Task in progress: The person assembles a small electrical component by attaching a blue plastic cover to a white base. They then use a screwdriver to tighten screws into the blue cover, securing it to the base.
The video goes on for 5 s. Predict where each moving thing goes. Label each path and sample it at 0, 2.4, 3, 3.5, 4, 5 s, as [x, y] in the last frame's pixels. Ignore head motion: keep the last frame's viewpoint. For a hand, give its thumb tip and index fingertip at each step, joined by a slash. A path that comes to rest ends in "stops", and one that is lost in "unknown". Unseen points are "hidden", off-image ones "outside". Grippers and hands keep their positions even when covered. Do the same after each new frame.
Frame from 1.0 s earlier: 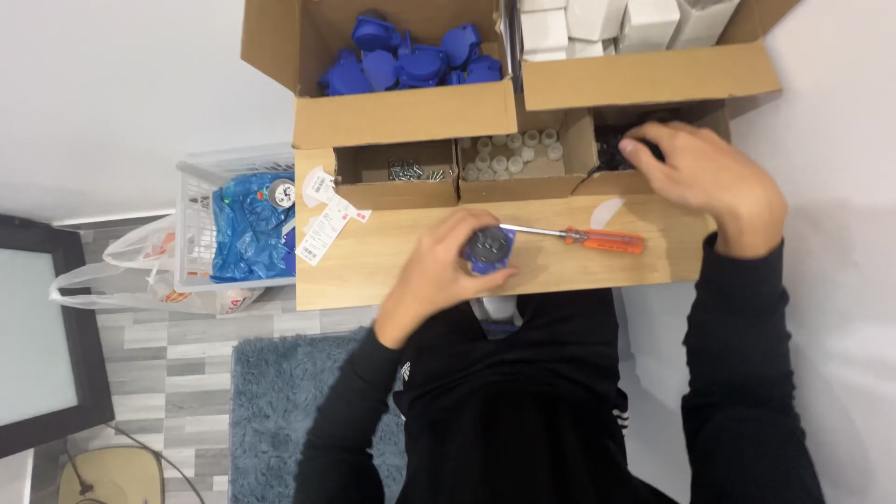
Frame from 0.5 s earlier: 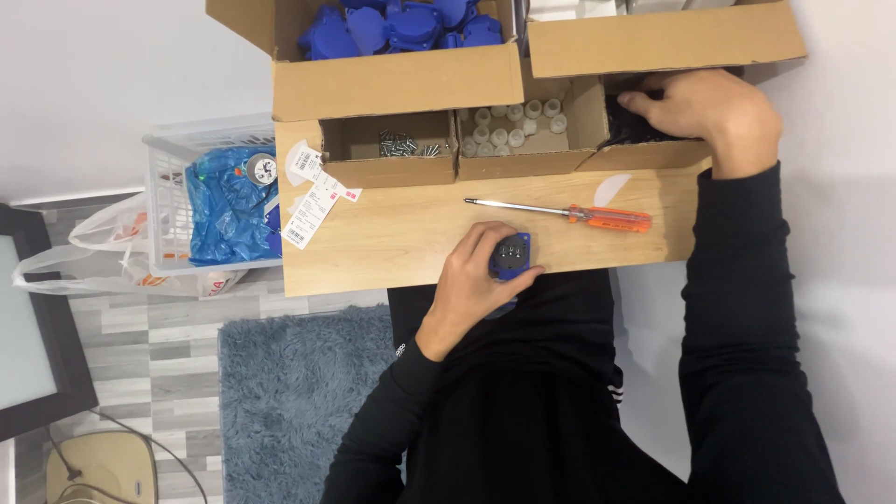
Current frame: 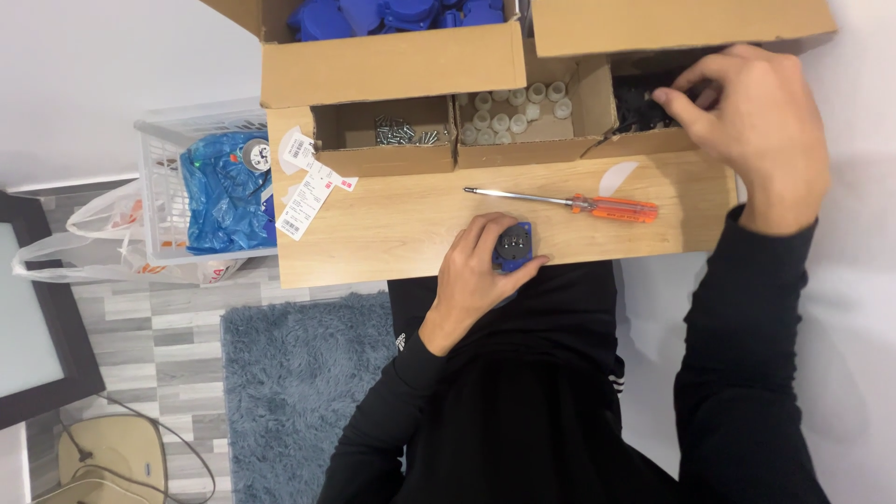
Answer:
black rubber gasket: hidden [537, 252] [541, 279] [541, 271] [518, 243] [513, 240]
right hand: [662, 97]/[679, 97] [557, 258]/[557, 254] [557, 291]/[563, 283] [564, 272]/[566, 259] [537, 246]/[544, 222] [530, 251]/[529, 246]

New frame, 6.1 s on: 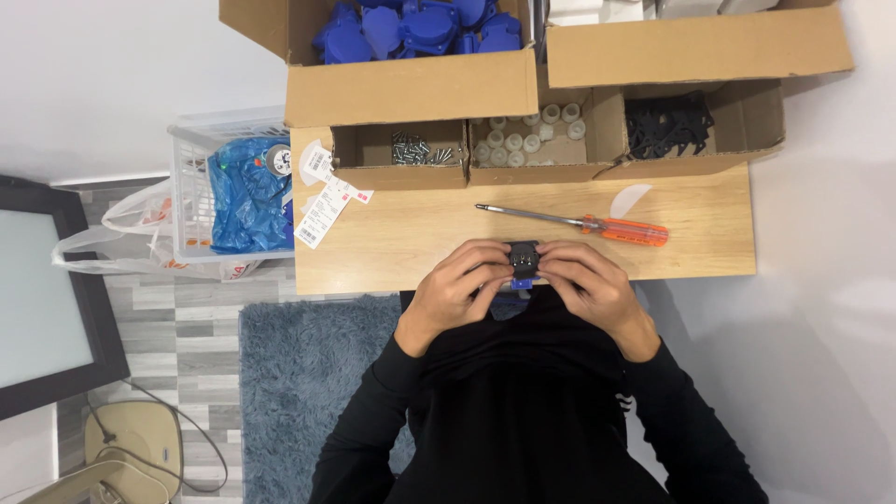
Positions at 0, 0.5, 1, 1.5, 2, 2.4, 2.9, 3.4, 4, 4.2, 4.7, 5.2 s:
blue plastic socket cover: [522, 266] [522, 267] [521, 269] [516, 269] [516, 267] [508, 265] [500, 260] [492, 255] [481, 257] [479, 258] [487, 266] [535, 272]
black rubber gasket: [524, 258] [522, 260] [521, 265] [518, 266] [519, 265] [511, 264] [506, 263] [504, 257] [489, 255] [488, 256] [497, 265] hidden
white plastic base: hidden hidden hidden hidden hidden hidden hidden outside [561, 266] [549, 272] [538, 266] [540, 253]
left hand: [512, 273]/[515, 273] [506, 273]/[512, 271] [504, 278]/[507, 278] [524, 293]/[516, 248] [526, 288]/[512, 247] [527, 291]/[505, 245] [519, 290]/[495, 239] [508, 284]/[494, 233] [491, 287]/[473, 227] [475, 272]/[473, 230] [510, 296]/[481, 233] [570, 282]/[534, 245]
right hand: [536, 266]/[535, 265] [537, 271]/[534, 268] [538, 274]/[530, 274] [536, 280]/[530, 277] [554, 268]/[549, 262] [614, 172]/[623, 164] unknown

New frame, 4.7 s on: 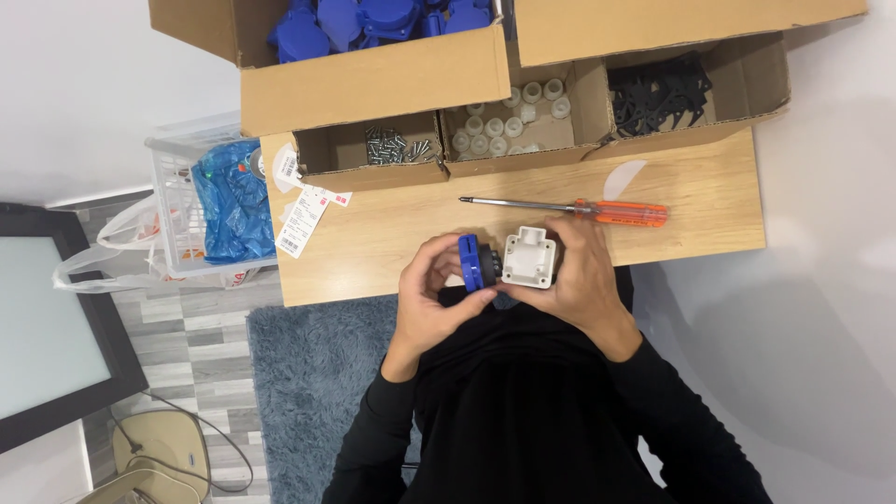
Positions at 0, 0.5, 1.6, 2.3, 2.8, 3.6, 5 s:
blue plastic socket cover: [475, 263] [524, 268] [528, 262] [527, 260] [525, 260] [514, 253] [517, 265]
white plastic base: [529, 259] [530, 246] [527, 255] [526, 255] [518, 274] [507, 263] [502, 266]
small white threaded cap: hidden hidden hidden hidden hidden [525, 113] [559, 257]
left hand: [499, 295]/[463, 231] [559, 278]/[517, 243] [553, 278]/[545, 225] [552, 282]/[550, 229] [559, 297]/[546, 235] [522, 282]/[510, 231] [536, 292]/[516, 236]
right hand: [500, 276]/[550, 223] [522, 276]/[532, 215] [507, 268]/[533, 213] [541, 300]/[536, 215] [508, 134]/[511, 130] [509, 135]/[517, 113] [560, 267]/[559, 246]

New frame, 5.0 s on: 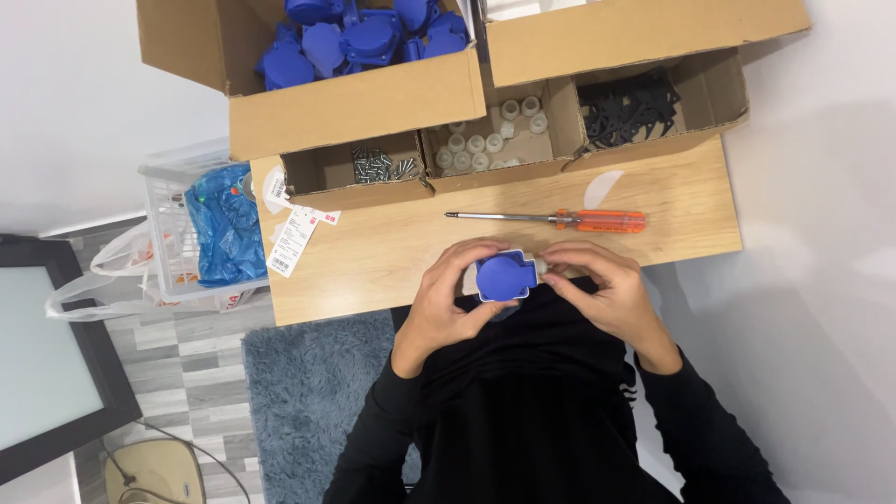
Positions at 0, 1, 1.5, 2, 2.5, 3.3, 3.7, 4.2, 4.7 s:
blue plastic socket cover: [503, 276] [501, 281] [503, 289] [511, 300] [524, 296] [510, 265] stops
white plastic base: [490, 277] [493, 279] [499, 279] [516, 269] [526, 265] [505, 267] stops
orange-handled screwdriver: [563, 218] [563, 218] [563, 218] [563, 218] [563, 218] [568, 222] [591, 231] [521, 186] [458, 170]
left hand: [521, 301]/[499, 247] [520, 308]/[497, 249] [524, 313]/[500, 255] [526, 307]/[509, 264] [535, 301]/[522, 265] [526, 311]/[505, 276] [604, 447]/[627, 422] [616, 451]/[627, 452] [603, 443]/[620, 453]
right hand: [544, 276]/[543, 256] [546, 276]/[542, 269] [544, 280]/[542, 272] [548, 276]/[546, 264] [557, 258]/[553, 274] [587, 235]/[594, 213] [613, 252]/[656, 223] [543, 209]/[588, 185] [474, 196]/[497, 178]

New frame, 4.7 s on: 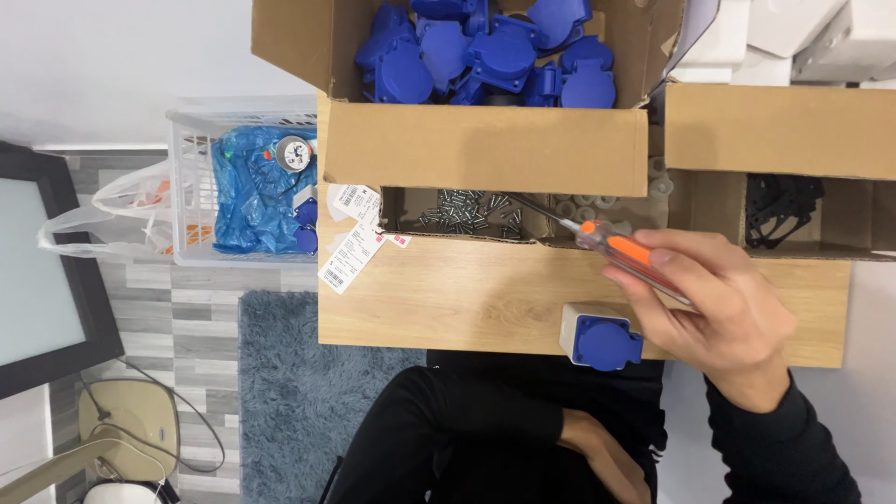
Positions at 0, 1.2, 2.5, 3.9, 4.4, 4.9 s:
orange-handled screwdriver: [591, 234] [650, 282] [823, 471] [877, 475] [855, 454] [832, 484]
small metal screw: hidden [515, 240] [580, 402] [686, 479] [716, 471] outside
left hand: outside outside [574, 384]/[580, 361] [638, 416]/[665, 375] [615, 393]/[654, 360] [631, 406]/[655, 356]
right hand: [608, 271]/[648, 262] [671, 311]/[754, 327] outside outside outside [836, 469]/outside

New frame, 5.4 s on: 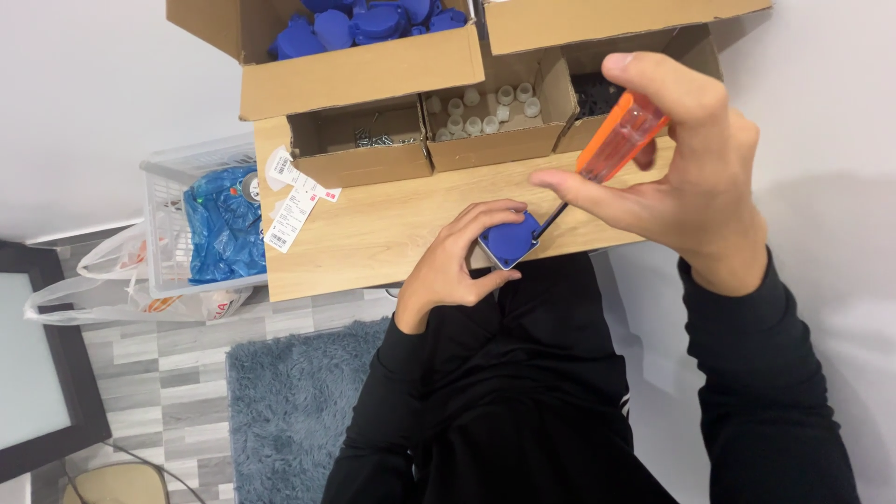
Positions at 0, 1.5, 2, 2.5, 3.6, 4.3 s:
orange-handled screwdriver: [581, 182] [590, 192] [589, 198] [588, 191] [578, 206] [579, 203]
right hand: [529, 176]/[625, 72] [562, 175]/[614, 97] [625, 198]/[620, 102] [541, 175]/[600, 109] [544, 178]/[610, 119] [599, 205]/[618, 100]

